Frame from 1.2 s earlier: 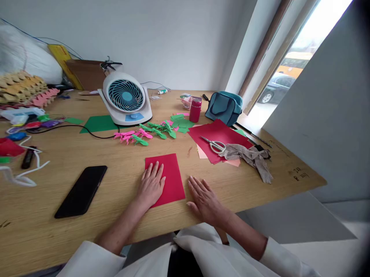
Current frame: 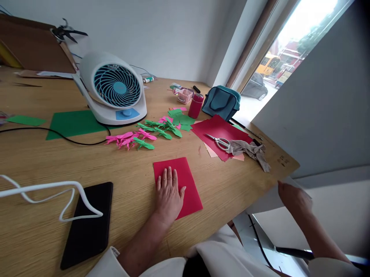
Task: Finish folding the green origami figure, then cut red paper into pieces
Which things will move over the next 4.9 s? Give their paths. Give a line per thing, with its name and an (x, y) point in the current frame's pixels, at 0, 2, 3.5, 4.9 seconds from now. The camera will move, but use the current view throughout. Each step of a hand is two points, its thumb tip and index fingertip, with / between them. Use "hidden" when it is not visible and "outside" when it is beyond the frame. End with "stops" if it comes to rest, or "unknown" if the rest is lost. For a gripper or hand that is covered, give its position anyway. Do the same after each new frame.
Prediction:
red paper sheet: (178, 187) hidden (159, 147) (159, 148)
white-handled scissors: (220, 142) (220, 142) (209, 165) (210, 166)
right hand: (274, 180)/(273, 188) (210, 133)/(206, 125) (215, 162)/(208, 175) (215, 161)/(210, 176)

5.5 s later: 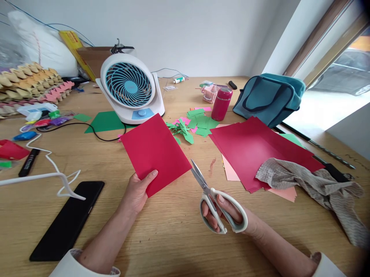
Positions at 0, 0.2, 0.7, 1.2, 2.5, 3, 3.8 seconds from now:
red paper sheet: (156, 154) (156, 154) (155, 153) (155, 154) (157, 163) (170, 181) (197, 236)
white-handled scissors: (213, 198) (212, 197) (212, 198) (213, 199) (211, 203) (233, 241) outside
left hand: (160, 170)/(154, 161) (160, 170)/(155, 161) (159, 170)/(154, 161) (158, 171)/(153, 160) (150, 167)/(147, 158) (166, 184)/(163, 176) (220, 254)/(211, 216)
right hand: (217, 195)/(204, 215) (216, 196)/(205, 214) (216, 196)/(206, 216) (216, 196)/(206, 217) (215, 206)/(200, 222) (241, 235)/(220, 266) outside

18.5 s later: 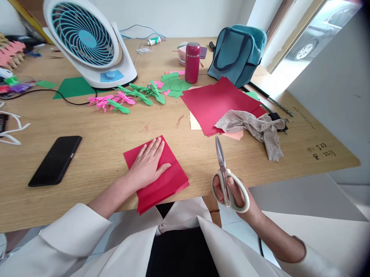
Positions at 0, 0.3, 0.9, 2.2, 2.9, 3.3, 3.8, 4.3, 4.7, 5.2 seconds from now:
red paper sheet: (156, 173) (147, 155) (147, 155) (151, 154) (145, 141) (143, 137) (146, 121) (147, 121) (148, 123) (149, 124)
white-handled scissors: (225, 175) (227, 162) (245, 129) (270, 130) stops
left hand: (169, 163)/(163, 142) (160, 147)/(160, 137) (171, 163)/(171, 145) (156, 148)/(159, 132) (144, 131)/(146, 122) (140, 128)/(145, 124) (133, 130)/(140, 124) (140, 131)/(141, 130) (139, 132)/(144, 133) (142, 137)/(144, 128)
right hand: (227, 178)/(216, 187) (223, 166)/(220, 171) (243, 139)/(249, 142) (175, 154)/(174, 150) (162, 153)/(159, 148) (162, 148)/(159, 147) (173, 132)/(170, 133) (170, 128)/(169, 132) (171, 129)/(172, 135) (173, 128)/(173, 132)

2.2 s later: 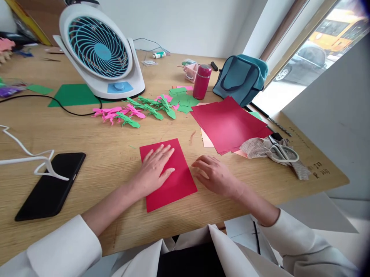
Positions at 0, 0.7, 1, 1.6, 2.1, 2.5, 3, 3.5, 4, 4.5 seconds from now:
red paper sheet: (168, 173) (158, 158) (158, 155) (163, 139) (164, 139) (165, 141) (167, 142) (166, 143) (133, 120) (132, 116)
left hand: (173, 168)/(176, 150) (158, 148)/(159, 137) (155, 146)/(160, 141) (155, 150)/(161, 144) (159, 150)/(160, 149) (158, 151)/(162, 152) (162, 157)/(163, 147) (156, 150)/(161, 147) (136, 133)/(136, 128) (132, 130)/(132, 127)
right hand: (195, 175)/(193, 170) (180, 173)/(175, 167) (181, 168)/(176, 167) (191, 151)/(189, 152) (191, 148)/(189, 151) (191, 149)/(191, 155) (193, 148)/(193, 152) (192, 155)/(190, 152) (186, 155)/(187, 143) (175, 158)/(185, 146)

